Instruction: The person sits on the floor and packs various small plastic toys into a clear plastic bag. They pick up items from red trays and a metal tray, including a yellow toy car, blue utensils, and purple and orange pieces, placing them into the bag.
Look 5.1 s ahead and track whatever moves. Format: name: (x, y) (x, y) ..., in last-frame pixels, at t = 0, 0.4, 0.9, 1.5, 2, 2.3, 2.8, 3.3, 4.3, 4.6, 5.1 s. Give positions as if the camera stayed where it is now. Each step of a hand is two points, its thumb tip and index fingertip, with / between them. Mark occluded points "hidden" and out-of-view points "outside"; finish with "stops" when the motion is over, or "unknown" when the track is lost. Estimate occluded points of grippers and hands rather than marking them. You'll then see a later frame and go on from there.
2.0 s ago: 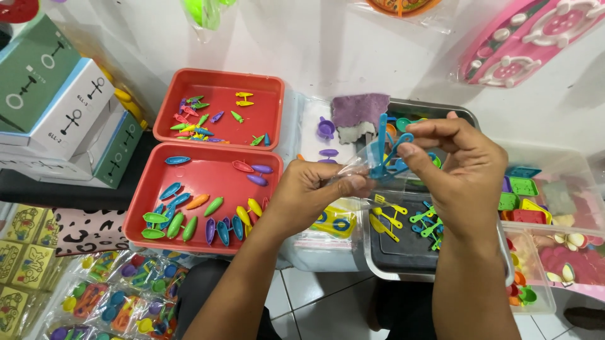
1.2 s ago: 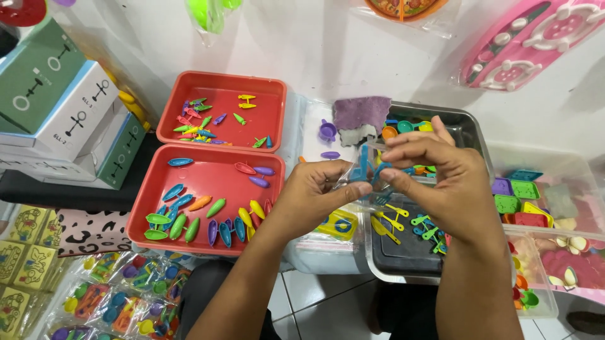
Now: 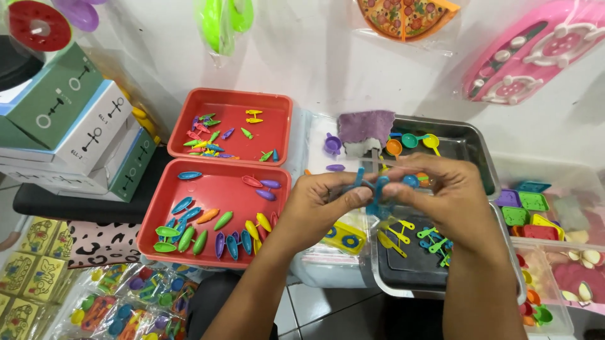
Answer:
clear plastic bag: (354, 200) (361, 221) (348, 222) (356, 210) (371, 199) (378, 205) (372, 207) (359, 198) (378, 163) (381, 160) (397, 144)
yellow toy stove with blue rings: (342, 236) (368, 235) (346, 255) (341, 250) (340, 251) (340, 251) (344, 251) (345, 245) (358, 224) (370, 223) (366, 237)
blue toy utensil set: (371, 192) (417, 175) (372, 176) (375, 186) (379, 188) (381, 201) (379, 212) (368, 186) (371, 183) (379, 179) (390, 162)
left hand: (365, 197)/(373, 179) (356, 250)/(372, 226) (366, 206)/(366, 201) (368, 209)/(369, 204) (367, 208)/(367, 205) (373, 220)/(365, 224) (377, 214)/(376, 216) (366, 194)/(368, 186) (367, 213)/(372, 208) (374, 220)/(380, 205) (374, 221)/(389, 208)
right hand: (390, 195)/(392, 177) (442, 175)/(450, 159) (386, 169)/(387, 160) (376, 172)/(378, 154) (401, 166)/(403, 120) (393, 188)/(393, 178) (384, 194)/(388, 187) (373, 183)/(373, 166) (383, 175)/(384, 153) (394, 179)/(393, 167) (393, 169)/(391, 155)

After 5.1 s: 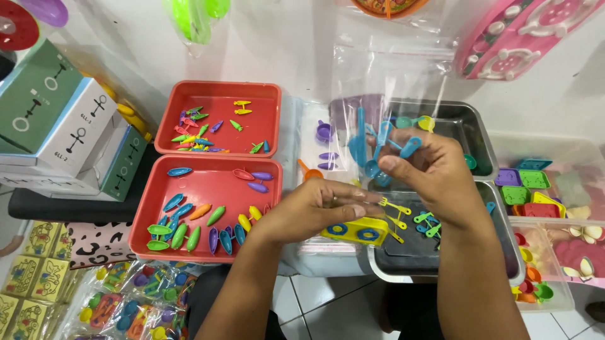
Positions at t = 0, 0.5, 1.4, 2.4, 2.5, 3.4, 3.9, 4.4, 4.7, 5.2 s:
clear plastic bag: (383, 132) (385, 142) (389, 125) (382, 154) (382, 152) (377, 165) (374, 170) (372, 167) (373, 168) (361, 173)
yellow toy stove with blue rings: (355, 230) (357, 231) (360, 217) (358, 204) (358, 201) (356, 197) (358, 196) (359, 197) (359, 194) (355, 204)
blue toy utensil set: (376, 151) (380, 153) (374, 168) (366, 167) (366, 165) (358, 172) (359, 173) (356, 175) (352, 175) hidden
left hand: (362, 214)/(378, 199) (367, 213)/(377, 199) (365, 219)/(370, 198) (358, 229)/(361, 206) (358, 224)/(361, 203) (361, 217)/(361, 196) (359, 214)/(357, 194) (359, 215)/(356, 197) (358, 209)/(357, 192) (356, 192)/(357, 157)
right hand: (379, 159)/(377, 144) (416, 122)/(403, 116) (380, 156)/(378, 144) (365, 174)/(373, 165) (366, 170)/(376, 164) (388, 168)/(390, 157) (377, 173)/(380, 161) (368, 175)/(370, 158) (368, 177)/(366, 159) (367, 176)/(359, 171)

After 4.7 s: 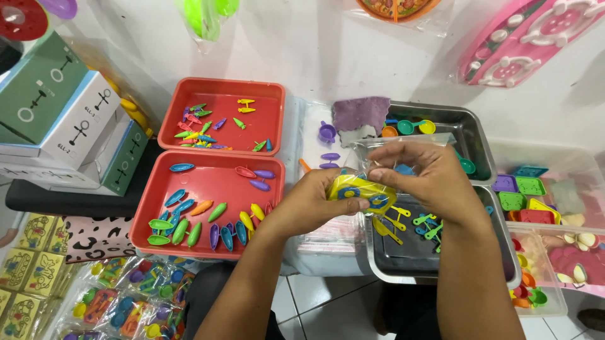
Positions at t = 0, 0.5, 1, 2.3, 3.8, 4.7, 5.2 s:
clear plastic bag: (378, 168) (366, 173) (322, 179) (320, 171) (346, 165) (348, 181) (351, 181)
yellow toy stove with blue rings: (363, 194) (360, 203) (324, 238) (318, 218) (335, 207) (340, 208) (342, 211)
purple toy eggplant pair: (330, 161) (330, 161) (330, 161) hidden (372, 155) (377, 164) (369, 169)
left hand: (362, 208)/(361, 191) (363, 191)/(363, 156) (330, 150)/(339, 138) (317, 142)/(327, 137) (350, 161)/(357, 154) (360, 184)/(363, 173) (365, 190)/(368, 176)
right hand: (373, 176)/(372, 159) (373, 176)/(365, 170) (344, 229)/(329, 209) (339, 167)/(341, 157) (381, 160)/(387, 144) (386, 176)/(393, 153) (378, 180)/(381, 157)

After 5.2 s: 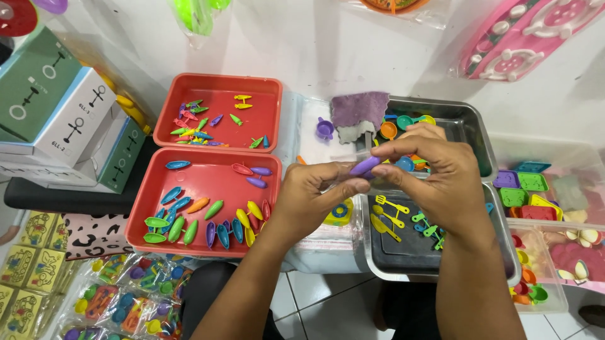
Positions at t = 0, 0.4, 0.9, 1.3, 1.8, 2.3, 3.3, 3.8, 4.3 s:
clear plastic bag: (348, 179) (356, 174) (370, 168) (385, 170) (396, 155) (399, 125) (385, 124) (390, 124) (378, 148)
yellow toy stove with blue rings: (338, 211) (336, 211) (345, 219) (353, 218) stops
purple toy eggplant pair: (366, 167) (356, 169) (366, 160) (371, 182) (368, 179) (376, 158) (363, 163) (363, 162) (364, 184)
left hand: (362, 189)/(366, 174) (355, 179)/(362, 161) (362, 201)/(366, 170) (365, 204)/(359, 211) (362, 203)/(372, 197) (362, 209)/(373, 199) (364, 200)/(372, 189) (363, 200)/(370, 186) (364, 201)/(370, 192)
right hand: (376, 179)/(379, 155) (373, 174)/(378, 115) (390, 173)/(397, 147) (385, 182)/(378, 150) (432, 199)/(389, 117) (390, 160)/(389, 141) (388, 151)/(379, 143) (376, 150)/(371, 137) (380, 147)/(372, 133)

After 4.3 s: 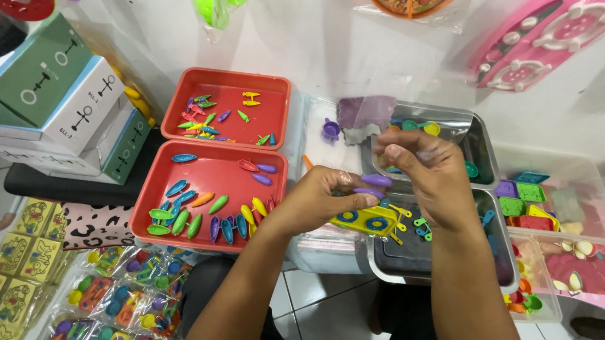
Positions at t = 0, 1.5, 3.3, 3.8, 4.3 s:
clear plastic bag: (388, 151) (380, 148) (329, 129) (337, 130) (345, 136)
yellow toy stove with blue rings: (365, 220) (374, 186) (339, 153) (343, 156) (350, 161)
purple toy eggplant pair: (372, 186) (370, 176) (326, 156) (330, 159) (335, 164)
left hand: (372, 203)/(378, 195) (373, 195)/(371, 180) (341, 159)/(336, 151) (344, 163)/(339, 153) (351, 170)/(345, 160)

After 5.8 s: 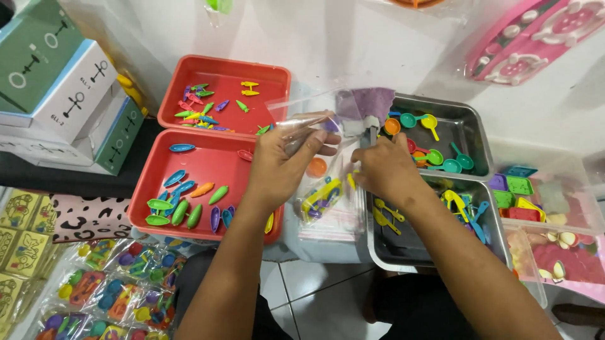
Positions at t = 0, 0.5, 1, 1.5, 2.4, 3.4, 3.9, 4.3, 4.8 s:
clear plastic bag: (320, 156) (317, 155) (324, 154) (328, 176) (338, 182) (347, 182) (345, 177) (372, 155) (367, 169)
yellow toy stove with blue rings: (321, 197) (315, 200) (318, 202) (322, 236) (329, 224) (331, 225) (331, 226) (350, 194) (356, 195)
purple toy eggplant pair: (323, 202) (316, 207) (316, 208) (316, 243) (321, 224) (323, 226) (321, 228) hidden hidden
small yellow toy carrot pair: (352, 180) (354, 172) (383, 187) (350, 229) (387, 144) (380, 159) (374, 153) (401, 144) hidden
left hand: (324, 134)/(333, 120) (325, 136)/(334, 123) (329, 139)/(344, 126) (333, 146)/(347, 139) (354, 162)/(358, 148) (363, 176)/(363, 154) (359, 168)/(361, 133) (351, 189)/(354, 183) (353, 185)/(357, 180)
right hand: (358, 177)/(358, 165) (354, 176)/(355, 160) (395, 189)/(390, 180) (356, 234)/(350, 229) (403, 149)/(408, 133) (394, 161)/(395, 150) (372, 167)/(374, 156) (399, 156)/(408, 143) (380, 186)/(374, 144)

